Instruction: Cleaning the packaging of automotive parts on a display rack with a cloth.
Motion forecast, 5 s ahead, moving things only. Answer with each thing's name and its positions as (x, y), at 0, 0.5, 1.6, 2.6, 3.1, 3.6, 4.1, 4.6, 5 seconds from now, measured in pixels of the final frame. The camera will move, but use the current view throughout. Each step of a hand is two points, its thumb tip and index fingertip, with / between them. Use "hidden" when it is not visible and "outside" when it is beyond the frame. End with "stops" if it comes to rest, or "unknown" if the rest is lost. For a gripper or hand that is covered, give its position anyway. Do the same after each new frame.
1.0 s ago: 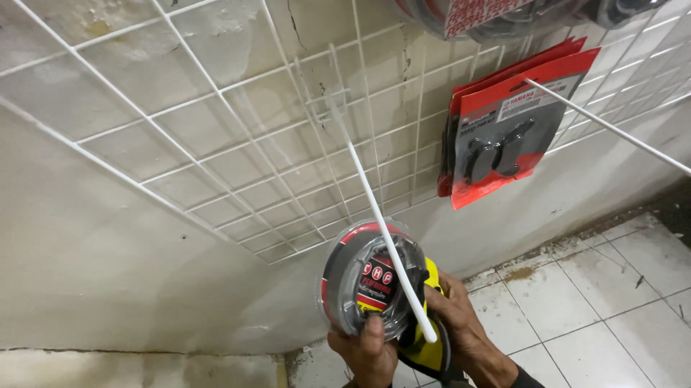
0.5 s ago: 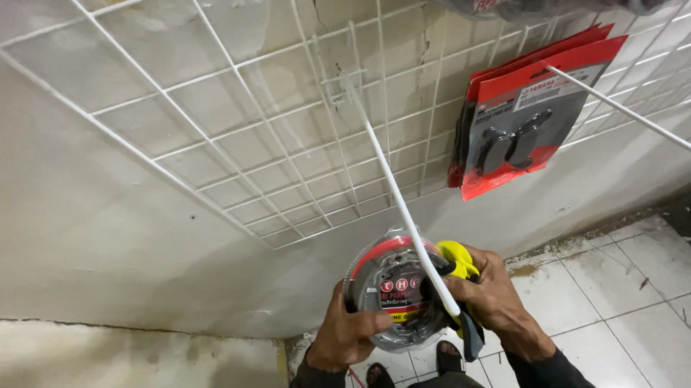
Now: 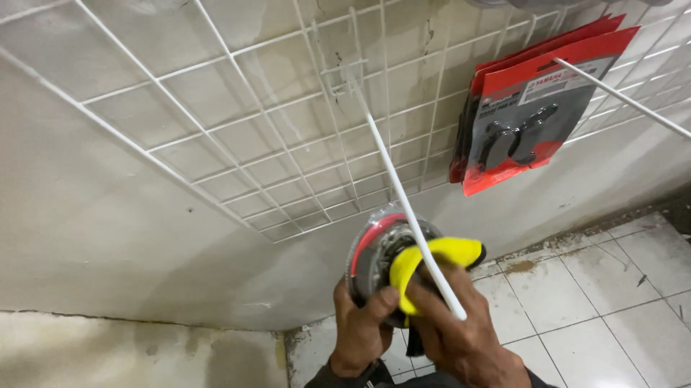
round clear THP brake shoe package: (392, 268) (393, 269) (409, 280) (410, 286) (401, 278) (396, 270) (404, 290) (380, 253) (383, 262)
yellow and grey cleaning cloth: (432, 269) (450, 275) (488, 272) (476, 265) (479, 294) (434, 293) (430, 214) (478, 273) (493, 237)
left hand: (390, 293)/(393, 263) (387, 294)/(389, 267) (396, 298)/(399, 271) (408, 308)/(414, 281) (380, 290)/(388, 265) (381, 285)/(396, 266) (406, 307)/(408, 279) (366, 276)/(368, 244) (359, 284)/(368, 251)
right hand: (426, 292)/(424, 269) (428, 302)/(427, 285) (479, 307)/(479, 275) (452, 307)/(437, 271) (481, 293)/(474, 261) (434, 317)/(419, 297) (438, 260)/(424, 238) (497, 262)/(478, 253) (484, 251)/(477, 239)

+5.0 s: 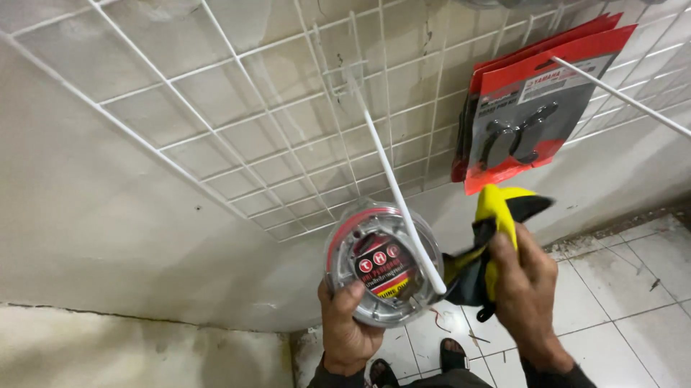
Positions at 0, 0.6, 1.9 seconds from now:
round clear THP brake shoe package: (383, 264) (417, 270) (431, 287)
yellow and grey cleaning cloth: (493, 239) (466, 274) (494, 251)
left hand: (359, 285)/(369, 253) (406, 293)/(365, 224) (391, 258)/(443, 248)
right hand: (484, 253)/(478, 241) (435, 300)/(466, 267) (467, 293)/(469, 267)

